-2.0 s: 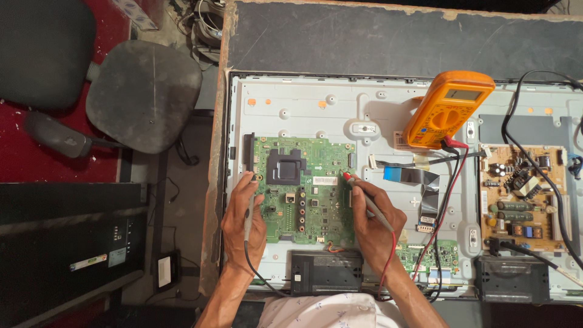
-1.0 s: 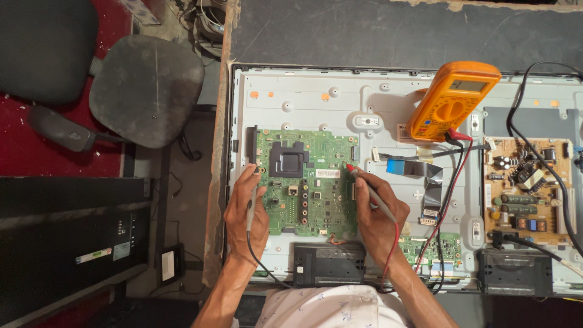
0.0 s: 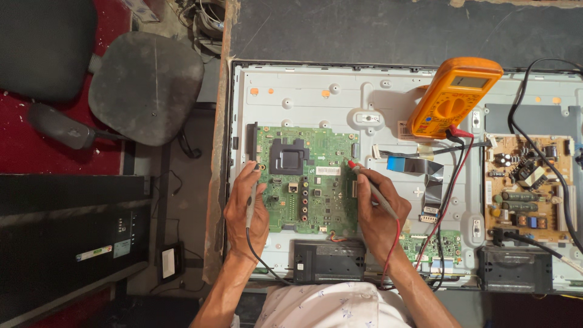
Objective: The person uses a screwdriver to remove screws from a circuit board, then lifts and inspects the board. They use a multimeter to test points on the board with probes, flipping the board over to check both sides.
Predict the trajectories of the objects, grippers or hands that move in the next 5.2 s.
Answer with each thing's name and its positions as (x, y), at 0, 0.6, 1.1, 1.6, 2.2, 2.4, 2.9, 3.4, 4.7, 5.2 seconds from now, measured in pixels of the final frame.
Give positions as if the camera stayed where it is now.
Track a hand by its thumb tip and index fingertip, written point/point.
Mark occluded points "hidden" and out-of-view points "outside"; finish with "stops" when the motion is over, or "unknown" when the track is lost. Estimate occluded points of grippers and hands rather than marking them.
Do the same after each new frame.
red-tipped multimeter probe with red lead: (375, 190) (376, 191) (376, 190) (376, 189) (376, 189) (375, 190) (375, 190) (375, 189) (374, 175) (374, 174)
right hand: (361, 178)/(362, 171) (361, 178)/(363, 170) (361, 177)/(363, 170) (361, 176)/(363, 170) (360, 177)/(362, 171) (360, 177)/(361, 171) (360, 177)/(361, 170) (360, 176)/(362, 170) (358, 162)/(357, 157) (355, 161)/(356, 157)

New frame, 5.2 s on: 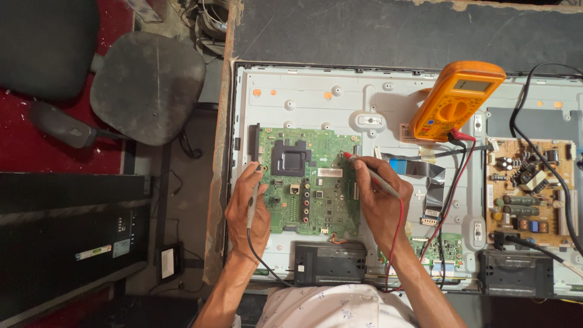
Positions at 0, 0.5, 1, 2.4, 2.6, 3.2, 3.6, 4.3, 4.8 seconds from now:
red-tipped multimeter probe with red lead: (376, 177) (377, 177) (376, 175) (380, 173) (378, 173) (376, 172) (376, 174) (378, 173) (389, 185)
right hand: (357, 163)/(358, 159) (360, 163)/(359, 159) (362, 162)/(359, 160) (364, 161)/(360, 158) (361, 161)/(358, 157) (361, 160)/(358, 158) (361, 161)/(359, 158) (364, 162)/(360, 158) (378, 172)/(372, 167)

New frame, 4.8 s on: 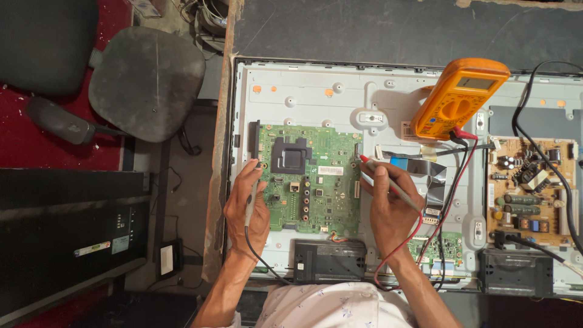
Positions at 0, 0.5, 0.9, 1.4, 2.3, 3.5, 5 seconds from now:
red-tipped multimeter probe with red lead: (391, 183) (385, 193) (377, 198) (375, 199) (368, 195) (350, 202) (341, 200)
right hand: (380, 170)/(374, 165) (372, 177)/(369, 173) (363, 182)/(362, 175) (362, 183)/(359, 175) (353, 181)/(353, 172) (338, 186)/(341, 180) (333, 190)/(338, 180)

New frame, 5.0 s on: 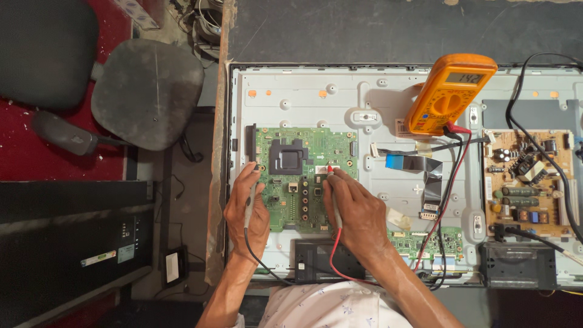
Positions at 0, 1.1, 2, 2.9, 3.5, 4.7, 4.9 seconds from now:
red-tipped multimeter probe with red lead: (335, 199) (338, 200) (461, 217) (510, 192) (397, 185) (374, 159) (385, 163)
grey multimeter probe with black lead: (251, 199) (250, 201) (245, 202) (240, 203) (233, 203) (225, 190) (230, 202)
left hand: (260, 184)/(257, 172) (257, 188)/(257, 172) (256, 183)/(253, 172) (253, 181)/(247, 172) (247, 179)/(241, 168) (239, 171)/(245, 161) (247, 189)/(248, 175)
right hand: (328, 189)/(332, 179) (331, 190)/(335, 181) (452, 197)/(457, 188) (506, 175)/(511, 168) (384, 171)/(384, 158) (341, 163)/(362, 134) (350, 165)/(372, 137)

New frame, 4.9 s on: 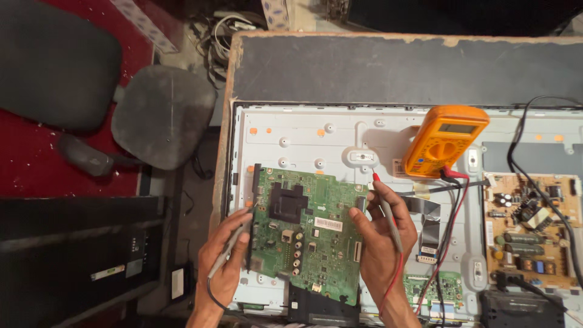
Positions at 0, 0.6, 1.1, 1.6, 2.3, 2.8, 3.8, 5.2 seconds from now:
green main circuit board: (308, 233) (360, 256) (306, 318) outside outside outside outside outside
red-tipped multimeter probe with red lead: (389, 214) (480, 264) (446, 285) (454, 309) (446, 306) (441, 310) stops
grey multimeter probe with black lead: (229, 247) (258, 255) hidden hidden hidden hidden hidden hidden
left hand: (246, 234)/(249, 218) (242, 242)/(243, 210) outside/(220, 251) outside/(167, 262) outside/(156, 262) outside/(154, 252) outside/(169, 264) outside/(189, 268)
right hand: (352, 214)/(375, 185) (434, 256)/(456, 225) (421, 272)/(401, 227) (431, 293)/(399, 238) (420, 290)/(387, 241) (409, 298)/(382, 253) (406, 302)/(379, 257) (402, 304)/(377, 261)

